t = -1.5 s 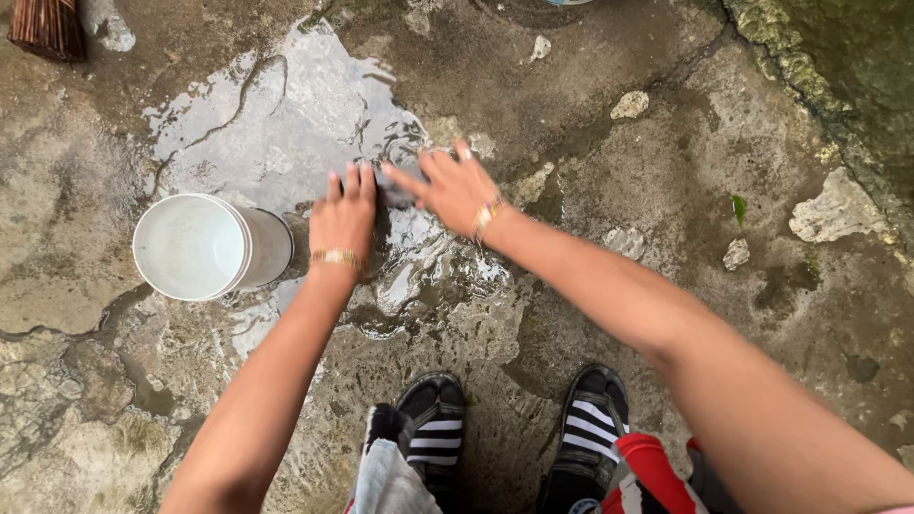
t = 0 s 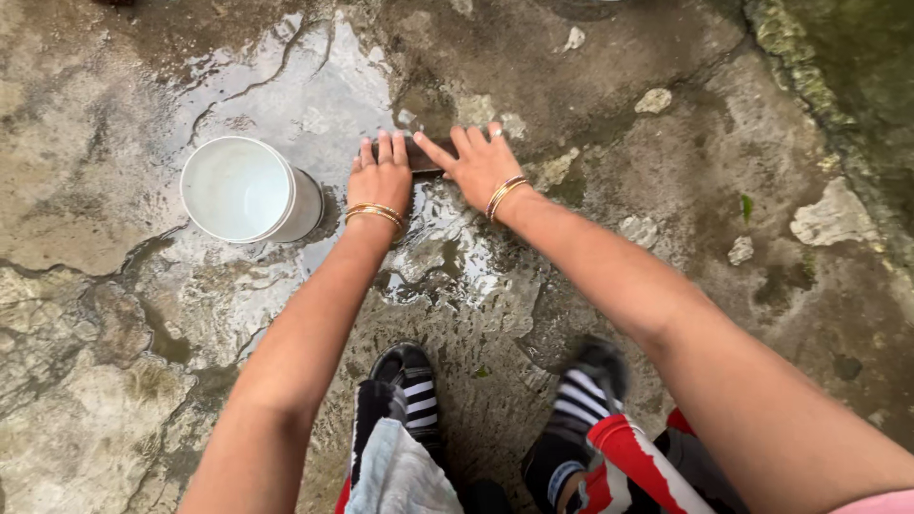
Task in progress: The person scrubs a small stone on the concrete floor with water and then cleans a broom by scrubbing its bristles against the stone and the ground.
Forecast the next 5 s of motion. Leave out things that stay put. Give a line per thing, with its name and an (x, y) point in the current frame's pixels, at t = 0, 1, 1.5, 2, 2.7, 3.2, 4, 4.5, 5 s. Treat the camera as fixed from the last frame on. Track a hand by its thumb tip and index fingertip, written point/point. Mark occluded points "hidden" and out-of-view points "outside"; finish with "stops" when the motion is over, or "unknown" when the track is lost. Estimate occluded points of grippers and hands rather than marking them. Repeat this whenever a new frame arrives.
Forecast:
dark brown oblong scrub brush: (423, 151) (414, 133) (409, 120) (414, 109) (421, 101) (423, 119) (423, 141) (423, 132) (421, 116)
left hand: (396, 167)/(394, 132) (384, 155)/(378, 115) (380, 138)/(372, 91) (390, 125)/(384, 80) (393, 115)/(393, 68) (401, 122)/(401, 79) (402, 153)/(396, 115) (398, 144)/(397, 100) (397, 131)/(393, 86)
right hand: (448, 173)/(418, 134) (430, 162)/(401, 115) (425, 141)/(398, 99) (431, 129)/(405, 87) (435, 123)/(412, 75) (446, 138)/(423, 96) (433, 170)/(417, 118) (440, 154)/(419, 107) (439, 138)/(413, 91)

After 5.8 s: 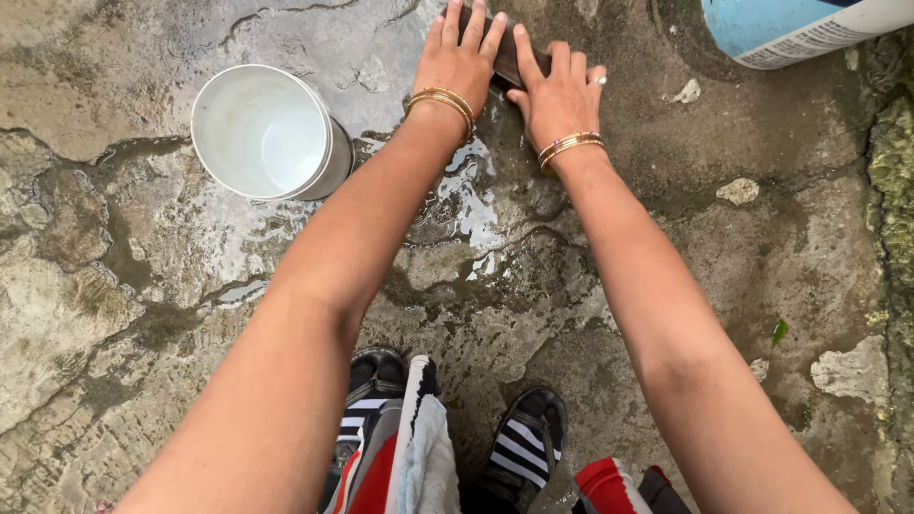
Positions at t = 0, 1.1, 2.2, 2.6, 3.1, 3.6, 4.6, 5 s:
dark brown oblong scrub brush: (511, 56) (496, 140) (492, 157) (492, 135) (496, 156) (498, 123) (499, 135) (499, 160)
left hand: (480, 67)/(500, 12) (475, 142)/(486, 96) (464, 158)/(470, 113) (462, 138)/(470, 92) (474, 165)/(480, 109) (480, 125)/(497, 75) (487, 139)/(503, 82) (490, 164)/(499, 108)
right hand: (513, 98)/(519, 32) (495, 175)/(504, 111) (492, 187)/(491, 128) (496, 164)/(488, 106) (493, 183)/(491, 124) (495, 155)/(504, 93) (490, 170)/(507, 109) (495, 191)/(509, 129)

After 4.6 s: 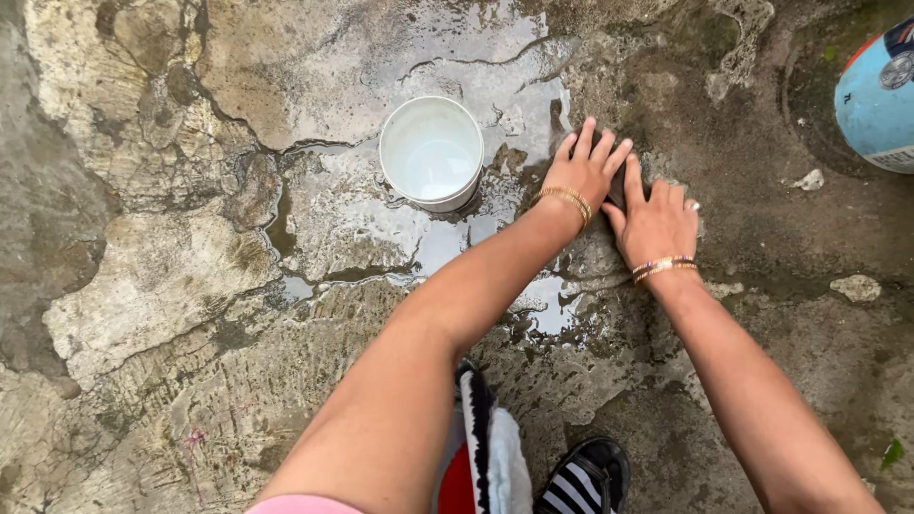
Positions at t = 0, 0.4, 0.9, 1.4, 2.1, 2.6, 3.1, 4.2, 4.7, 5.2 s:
dark brown oblong scrub brush: (617, 181) (614, 203) (619, 203) (621, 198) (621, 201) (632, 197) (633, 195) (604, 192) (617, 146) (611, 202)
left hand: (603, 185)/(629, 137) (601, 207)/(621, 159) (605, 216)/(620, 163) (611, 216)/(627, 163) (614, 208)/(632, 172) (622, 208)/(647, 168) (627, 211)/(652, 169) (600, 204)/(604, 151) (604, 156)/(618, 104) (606, 227)/(625, 176)
right hand: (605, 210)/(633, 159) (607, 229)/(633, 176) (609, 232)/(631, 176) (615, 230)/(637, 172) (614, 234)/(641, 178) (619, 228)/(654, 173) (636, 233)/(659, 180) (606, 217)/(623, 159) (615, 176)/(635, 117) (624, 230)/(632, 181)

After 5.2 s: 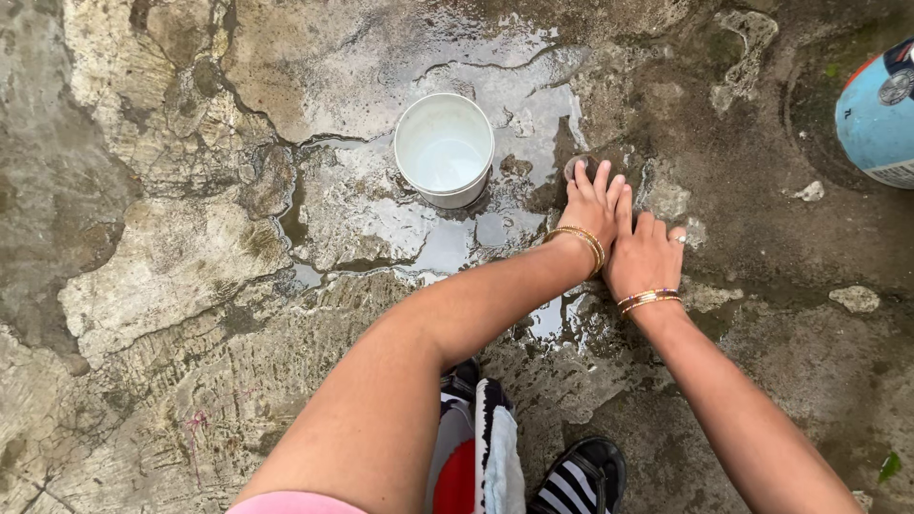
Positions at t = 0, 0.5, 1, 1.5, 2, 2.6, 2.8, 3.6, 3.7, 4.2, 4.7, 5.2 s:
dark brown oblong scrub brush: (610, 207) (626, 181) (625, 180) (630, 162) (630, 192) (636, 220) (644, 210) (645, 189) (636, 200) (597, 200) (519, 225) (583, 215)
left hand: (605, 232)/(625, 183) (617, 194)/(638, 151) (611, 196)/(636, 154) (616, 166)/(640, 125) (618, 198)/(640, 154) (627, 235)/(657, 192) (633, 226)/(662, 188) (636, 191)/(664, 155) (628, 203)/(654, 167) (577, 207)/(594, 169) (519, 254)/(523, 215) (579, 239)/(575, 202)
right hand: (622, 235)/(631, 188) (636, 204)/(646, 154) (625, 211)/(646, 157) (621, 191)/(652, 139) (624, 215)/(654, 162) (646, 246)/(661, 201) (659, 234)/(674, 189) (631, 212)/(676, 169) (622, 224)/(667, 183) (582, 221)/(627, 190) (538, 252)/(534, 202) (601, 233)/(608, 183)

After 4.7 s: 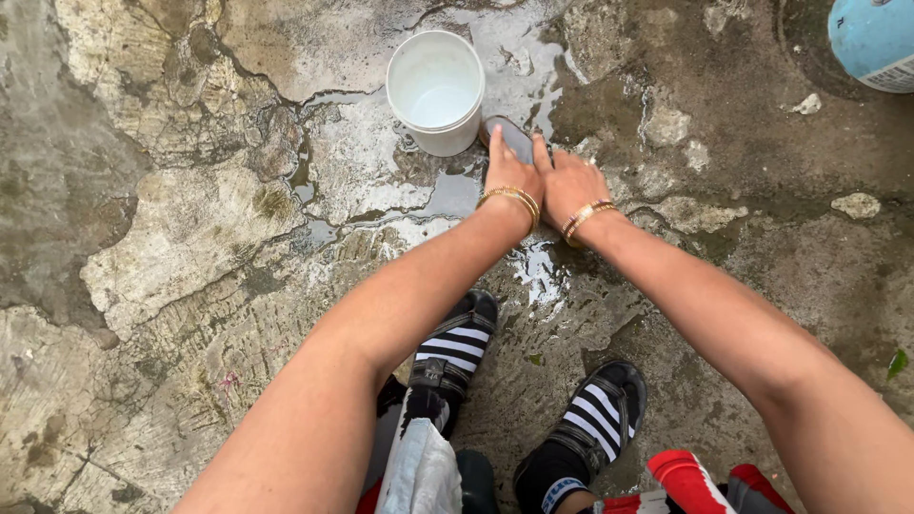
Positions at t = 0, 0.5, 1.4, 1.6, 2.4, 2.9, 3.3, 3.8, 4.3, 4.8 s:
dark brown oblong scrub brush: (527, 158) (589, 144) (631, 129) (618, 155) (632, 102) (629, 95) (639, 108) (656, 113) (655, 125) (653, 106)
left hand: (529, 187)/(530, 150) (586, 169)/(580, 133) (617, 160)/(618, 133) (601, 186)/(604, 155) (606, 127)/(619, 87) (615, 118)/(617, 73) (617, 138)/(627, 90) (633, 149)/(649, 102) (633, 165)/(646, 117) (629, 135)/(642, 93)
right hand: (547, 183)/(540, 133) (608, 160)/(611, 109) (637, 150)/(666, 97) (622, 168)/(649, 113) (627, 119)/(666, 70) (618, 118)/(638, 53) (638, 126)/(650, 67) (663, 131)/(671, 74) (650, 150)/(668, 93) (655, 120)/(666, 62)

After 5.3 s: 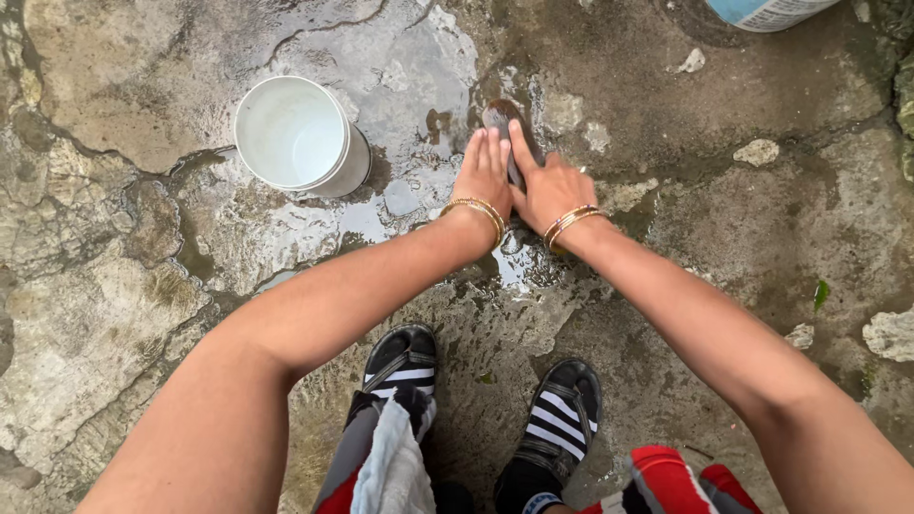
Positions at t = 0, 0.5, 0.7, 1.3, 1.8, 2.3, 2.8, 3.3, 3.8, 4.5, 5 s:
dark brown oblong scrub brush: (516, 154) (514, 60) (508, 127) (484, 32) (455, 196) (472, 146) (471, 147) (465, 199) (456, 240) (476, 217) (489, 178)
left hand: (497, 198)/(505, 150) (503, 91)/(503, 40) (497, 162)/(498, 112) (467, 74)/(474, 16) (447, 229)/(439, 181) (428, 168)/(459, 117) (439, 174)/(454, 124) (443, 229)/(450, 184) (445, 280)/(441, 241) (462, 254)/(460, 209) (474, 213)/(475, 167)
right hand: (508, 184)/(516, 117) (506, 91)/(516, 18) (500, 163)/(509, 88) (493, 62)/outside (451, 233)/(440, 166) (476, 179)/(469, 117) (465, 183)/(459, 111) (473, 226)/(458, 168) (461, 279)/(438, 218) (478, 250)/(465, 189) (488, 212)/(484, 148)

